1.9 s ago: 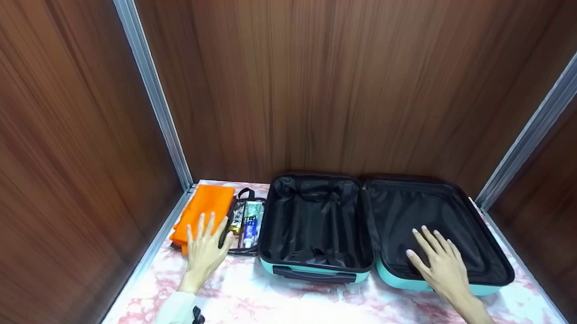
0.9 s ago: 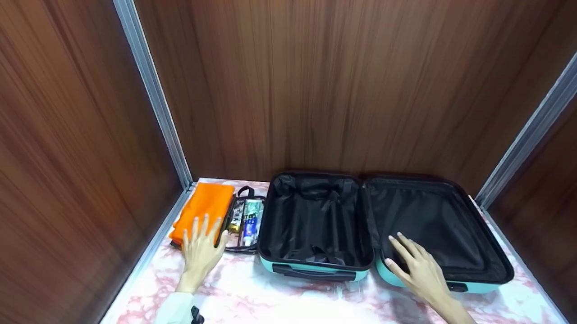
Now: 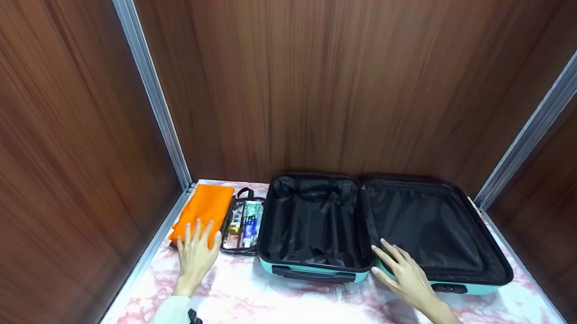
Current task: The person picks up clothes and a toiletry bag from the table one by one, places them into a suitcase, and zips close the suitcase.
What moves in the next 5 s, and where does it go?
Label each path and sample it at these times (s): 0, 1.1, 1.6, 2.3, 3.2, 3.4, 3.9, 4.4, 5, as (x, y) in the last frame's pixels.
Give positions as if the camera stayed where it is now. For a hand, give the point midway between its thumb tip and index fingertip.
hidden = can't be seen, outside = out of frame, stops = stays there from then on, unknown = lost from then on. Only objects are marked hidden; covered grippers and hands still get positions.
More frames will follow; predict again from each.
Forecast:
left hand: (220, 224) (206, 226) (199, 228) (183, 237) (186, 243) (190, 242) (188, 234) (200, 231) (199, 229)

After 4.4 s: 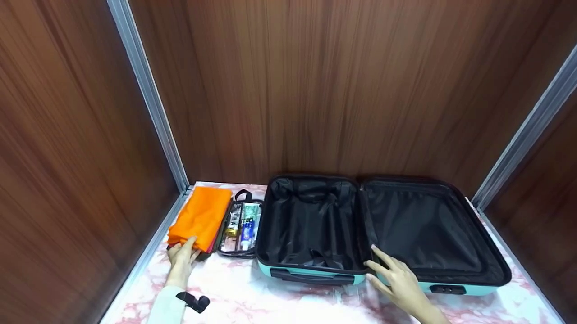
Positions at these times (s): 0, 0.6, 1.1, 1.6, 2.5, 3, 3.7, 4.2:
folded orange garment: (200, 218) (201, 224) (201, 228) (202, 228) (204, 225) (206, 223) (209, 217) (214, 208)
left hand: (197, 235) (196, 233) (201, 241) (201, 235) (193, 231) (194, 227) (201, 216) (206, 208)

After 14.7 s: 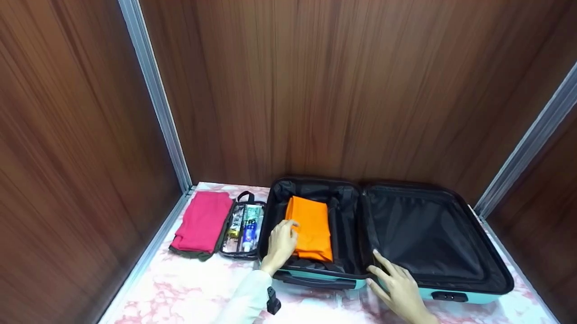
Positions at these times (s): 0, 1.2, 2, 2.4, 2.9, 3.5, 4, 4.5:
left hand: (302, 225) (279, 218) (256, 222) (242, 225) (231, 231) (221, 238) (215, 241) (209, 244)

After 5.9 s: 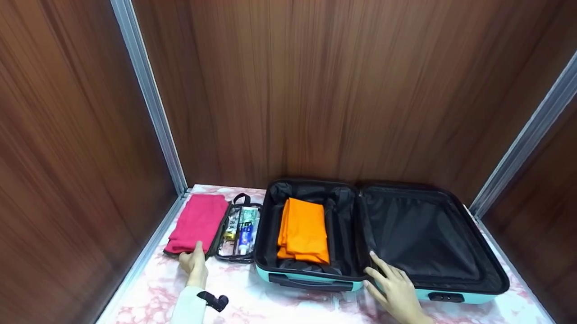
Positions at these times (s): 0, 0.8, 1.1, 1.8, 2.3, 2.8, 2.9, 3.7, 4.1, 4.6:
folded pink garment: (197, 223) (197, 226) (195, 230) (196, 232) (196, 233) (195, 234) (196, 233) (200, 225) (204, 220) (208, 213)
left hand: (199, 244) (192, 247) (191, 248) (189, 249) (199, 242) (197, 246) (195, 246) (197, 229) (200, 223) (207, 216)

